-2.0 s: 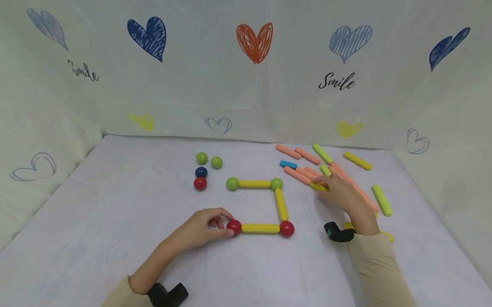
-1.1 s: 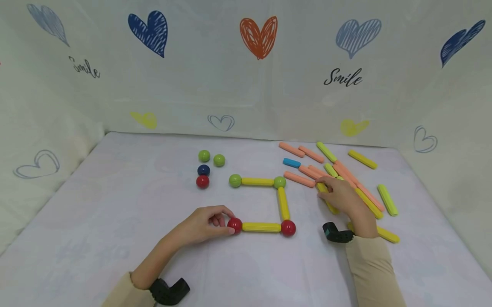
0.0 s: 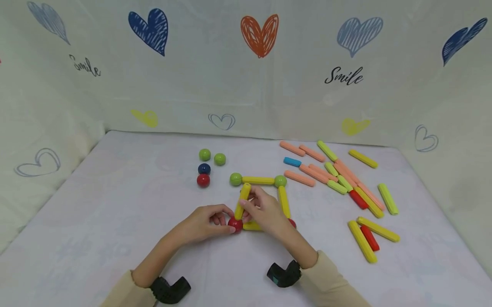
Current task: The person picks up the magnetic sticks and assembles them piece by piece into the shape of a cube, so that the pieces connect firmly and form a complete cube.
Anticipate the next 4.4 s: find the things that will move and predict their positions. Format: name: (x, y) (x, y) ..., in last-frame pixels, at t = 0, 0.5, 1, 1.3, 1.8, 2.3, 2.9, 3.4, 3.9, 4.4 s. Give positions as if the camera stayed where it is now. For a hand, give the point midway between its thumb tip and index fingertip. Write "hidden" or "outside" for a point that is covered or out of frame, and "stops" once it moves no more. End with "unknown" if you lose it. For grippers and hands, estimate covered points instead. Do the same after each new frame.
left hand: (232, 227) (227, 213) (231, 177) (234, 180) (236, 187) (237, 187) (236, 185) (232, 180) (228, 204) (230, 216)
right hand: (239, 201) (233, 206) (235, 210) (236, 215) (235, 219) (237, 218) (236, 218) (241, 216) (282, 181) (302, 174)

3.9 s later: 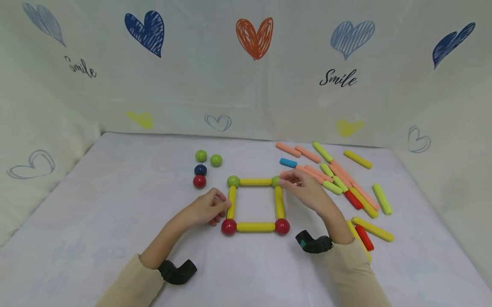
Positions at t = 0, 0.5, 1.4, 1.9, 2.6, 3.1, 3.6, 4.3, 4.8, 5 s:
long peach magnetic stick: (295, 179) (295, 179) (296, 176) (280, 175) (245, 209) (248, 209) stops
left hand: (225, 205) (226, 217) (226, 220) (226, 220) (226, 219) (226, 219) (237, 215) stops
right hand: (278, 181) (298, 174) (303, 177) (289, 179) (254, 205) (255, 203) (252, 200) (321, 178) (320, 189) (319, 189)

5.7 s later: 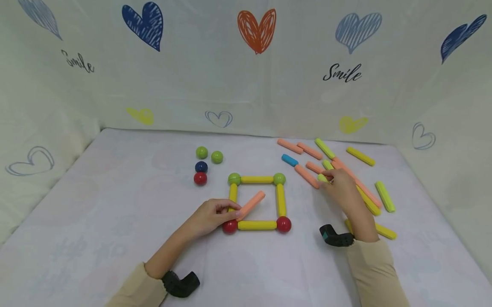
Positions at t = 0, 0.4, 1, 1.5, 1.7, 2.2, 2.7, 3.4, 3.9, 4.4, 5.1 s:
short lime magnetic stick: (324, 178) (287, 186) (269, 191) (268, 191) (269, 190) (269, 191) (268, 188) stops
long peach magnetic stick: (307, 177) (307, 177) (307, 177) (307, 177) (307, 177) (307, 177) (306, 176) (305, 181) (309, 188) (309, 168) (239, 199)
short blue magnetic stick: (290, 159) (290, 159) (290, 159) (290, 159) (290, 159) (290, 159) (290, 159) (291, 164) (295, 170) stops
right hand: (319, 179) (282, 189) (266, 193) (266, 192) (266, 192) (268, 190) (303, 174) (307, 180) (307, 185) (305, 176) (236, 209)

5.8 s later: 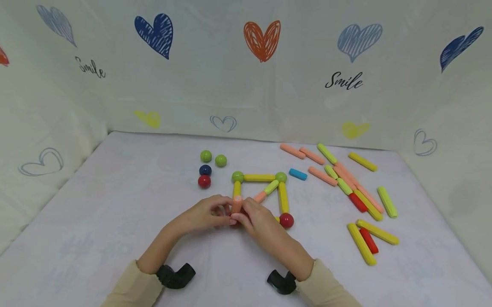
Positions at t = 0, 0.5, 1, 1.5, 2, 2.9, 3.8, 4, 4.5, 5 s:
red magnetic ball: (204, 182) (206, 179) (207, 180) (206, 180) (203, 185) (220, 182) (236, 193) stops
left hand: (232, 217) (208, 182) (205, 183) (204, 183) (206, 186) (220, 182) (234, 195) stops
right hand: (232, 219) (231, 218) (231, 218) (231, 218) (231, 218) (232, 219) (230, 219) (230, 219) (255, 197) (308, 173)

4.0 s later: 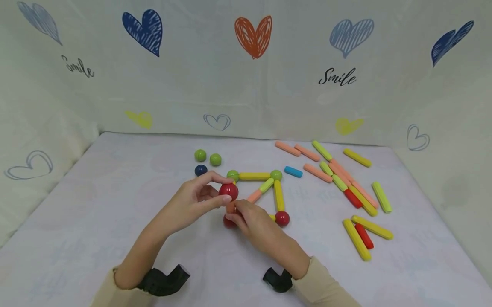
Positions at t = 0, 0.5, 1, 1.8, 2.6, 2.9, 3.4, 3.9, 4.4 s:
long peach magnetic stick: (317, 173) (317, 173) (315, 172) (317, 178) (314, 170) (300, 168) (278, 182) (262, 191) (263, 191)
right hand: (225, 219) (249, 196) (303, 170) (321, 183) (319, 173) (307, 173) (287, 187) (272, 196) (272, 195)

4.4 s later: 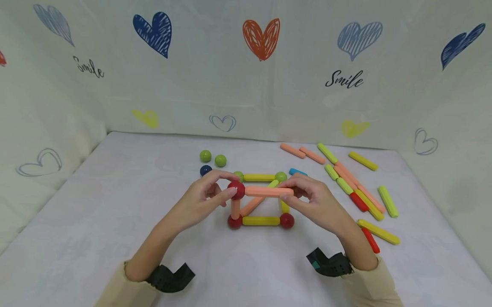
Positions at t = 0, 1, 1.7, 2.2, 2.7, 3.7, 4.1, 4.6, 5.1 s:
green magnetic ball: (205, 156) (205, 156) (204, 155) (197, 158) (208, 204) (272, 238) stops
left hand: (232, 188) (199, 149) (200, 154) (194, 158) (206, 206) (272, 244) (272, 244) (274, 234) (246, 189)

